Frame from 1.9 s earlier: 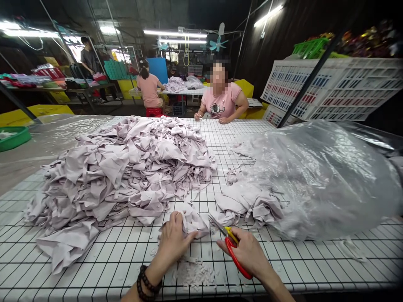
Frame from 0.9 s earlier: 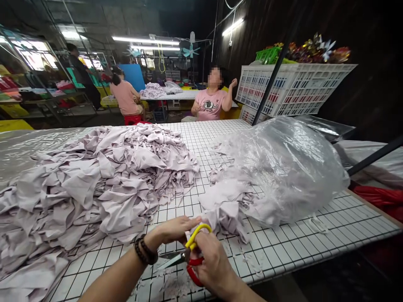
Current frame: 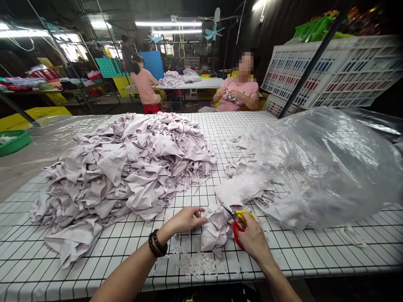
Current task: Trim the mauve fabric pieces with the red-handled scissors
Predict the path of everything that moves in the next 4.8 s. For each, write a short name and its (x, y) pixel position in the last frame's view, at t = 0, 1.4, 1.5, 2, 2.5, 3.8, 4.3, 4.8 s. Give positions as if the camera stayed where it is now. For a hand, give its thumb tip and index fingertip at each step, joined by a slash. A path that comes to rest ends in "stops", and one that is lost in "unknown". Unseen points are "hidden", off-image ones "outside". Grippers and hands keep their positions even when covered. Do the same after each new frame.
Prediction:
red and yellow handled scissors: (236, 221) (233, 196) (219, 201) (233, 221) (225, 229) (237, 214) (232, 206) (235, 182)
mauve fabric piece: (215, 230) (212, 213) (203, 217) (207, 229) (206, 230) (201, 230) (193, 214) (196, 202)
left hand: (208, 219)/(207, 213) (198, 234)/(203, 234) (200, 235)/(208, 238) (202, 207)/(206, 214) (205, 214)/(207, 225) (179, 212)/(181, 222) (162, 189)/(168, 189) (171, 178)/(175, 179)
right hand: (237, 223)/(237, 219) (218, 199)/(223, 196) (209, 203)/(212, 198) (226, 229)/(231, 220) (216, 236)/(228, 228) (225, 217)/(228, 211) (221, 209)/(226, 210) (223, 182)/(229, 184)

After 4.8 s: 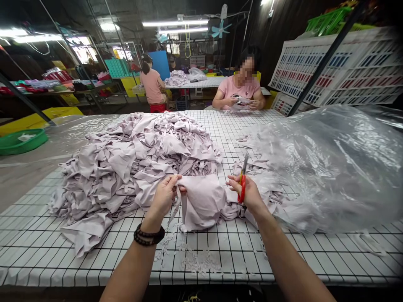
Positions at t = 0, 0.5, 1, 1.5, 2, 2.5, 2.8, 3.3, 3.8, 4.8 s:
red and yellow handled scissors: (242, 182) (218, 214) (209, 222) (207, 227) (222, 182) (212, 212) (225, 200) (228, 211) (231, 226) (233, 229)
mauve fabric piece: (203, 201) (196, 209) (194, 208) (194, 207) (209, 203) (196, 229) (198, 230) (199, 231) (211, 233) (214, 237)
left hand: (179, 176)/(182, 178) (191, 222)/(190, 216) (190, 225)/(192, 222) (188, 234)/(189, 224) (231, 223)/(235, 232) (198, 200)/(202, 206) (185, 205)/(192, 213) (199, 199)/(203, 203) (210, 210)/(212, 217) (213, 215)/(215, 223)
right hand: (230, 182)/(236, 184) (210, 219)/(212, 214) (212, 225)/(208, 220) (209, 230)/(207, 227) (217, 186)/(217, 181) (202, 225)/(207, 216) (213, 200)/(218, 199) (213, 211)/(220, 212) (223, 231)/(234, 225) (224, 230)/(241, 232)

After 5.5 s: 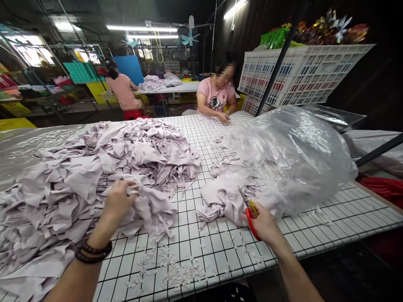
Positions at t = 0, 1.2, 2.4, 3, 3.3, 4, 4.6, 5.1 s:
red and yellow handled scissors: hidden (257, 214) (285, 221) (223, 214) (221, 220) (227, 236) (228, 238) (237, 224)
mauve fabric piece: (150, 208) (222, 226) (213, 225) (206, 226) (203, 229) (208, 229) (207, 231) (199, 226)
left hand: (138, 193)/(139, 187) (231, 228)/(234, 234) (228, 209)/(233, 205) (204, 219)/(210, 226) (200, 219)/(208, 224) (207, 224)/(212, 230) (207, 225)/(211, 233) (179, 206)/(185, 208)

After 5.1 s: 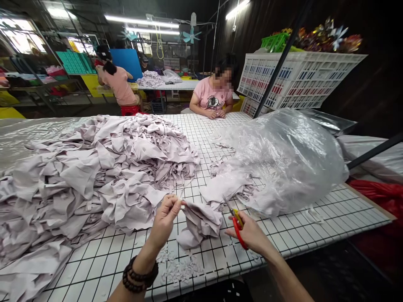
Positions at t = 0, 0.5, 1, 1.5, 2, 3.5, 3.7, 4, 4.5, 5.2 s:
red and yellow handled scissors: (236, 222) (203, 219) (227, 199) (198, 229) (212, 217) (193, 212) (187, 211) (202, 213) (200, 226) (203, 227)
mauve fabric piece: (200, 223) (183, 225) (190, 214) (185, 215) (189, 212) (183, 217) (180, 216) (186, 213) (179, 216) (183, 214)
left hand: (181, 203)/(186, 205) (174, 196)/(180, 196) unknown
right hand: (227, 229)/(233, 223) (204, 224)/(205, 216) (216, 198)/(221, 195) (201, 234)/(197, 228) (209, 217)/(210, 218) (182, 211)/(187, 207) (177, 213)/(182, 208) (188, 218)/(198, 215) (195, 230)/(202, 224) (196, 230)/(210, 229)

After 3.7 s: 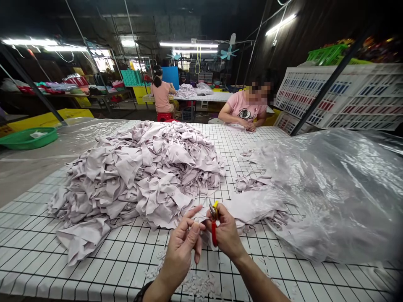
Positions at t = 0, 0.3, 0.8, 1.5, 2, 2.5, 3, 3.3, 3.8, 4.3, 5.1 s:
red and yellow handled scissors: (214, 221) (230, 228) (226, 241) (229, 243) (264, 250) (255, 219) (263, 205) (251, 213) (250, 210) (260, 225) (260, 239)
mauve fabric piece: (205, 225) (211, 224) (204, 225) (207, 224) (219, 223) (235, 218) (234, 226) (234, 226) (234, 226) hidden hidden
mauve fabric piece: hidden hidden hidden hidden hidden (154, 166) (244, 210) (223, 207) (209, 207) (219, 207) (213, 210)
left hand: (198, 224)/(204, 226) (200, 221)/(204, 224) (207, 231)/(212, 237) (209, 229)/(213, 238) (205, 232)/(204, 227) (169, 172)/(159, 168) (238, 200)/(237, 206) (210, 188)/(208, 196) (193, 189)/(192, 194) (204, 176)/(201, 175) (219, 217)/(221, 222)
right hand: (204, 220)/(209, 218) (215, 230)/(224, 229) (220, 244)/(229, 240) (220, 245)/(236, 249) (253, 248)/(266, 256) (258, 220)/(256, 215) (253, 206)/(254, 201) (248, 215)/(251, 210) (247, 210)/(247, 203) (243, 224)/(248, 224) (253, 244)/(254, 240)

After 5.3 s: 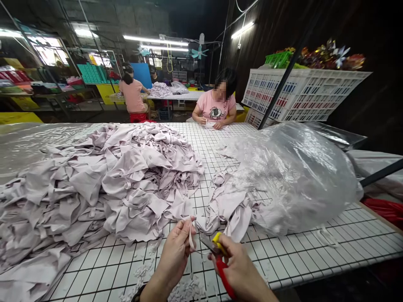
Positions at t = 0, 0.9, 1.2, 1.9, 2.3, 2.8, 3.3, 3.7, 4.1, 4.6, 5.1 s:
red and yellow handled scissors: (218, 253) (212, 232) (205, 236) (220, 247) (215, 247) (215, 249) (219, 238) (218, 224) (224, 226) (210, 225) (216, 232)
mauve fabric piece: (185, 215) (182, 218) (181, 219) (182, 216) (182, 217) (183, 217) (182, 220) (189, 225) (192, 228) (190, 227) (197, 245)
left hand: (191, 221)/(194, 220) (195, 236)/(201, 244) (192, 239)/(197, 249) (194, 235)/(198, 242) (194, 238)/(198, 246) (195, 239)/(199, 245) (199, 240)/(205, 247) (191, 250)/(198, 245) (177, 233)/(172, 237) (183, 231)/(189, 239) (188, 228)/(197, 235)
right hand: (217, 260)/(218, 257) (200, 236)/(202, 231) (194, 241)/(197, 234) (212, 261)/(222, 247) (205, 259)/(215, 245) (209, 252)/(219, 249) (207, 239)/(213, 248) (205, 232)/(211, 227) (211, 230)/(217, 227) (204, 223)/(206, 217) (204, 235)/(211, 232)

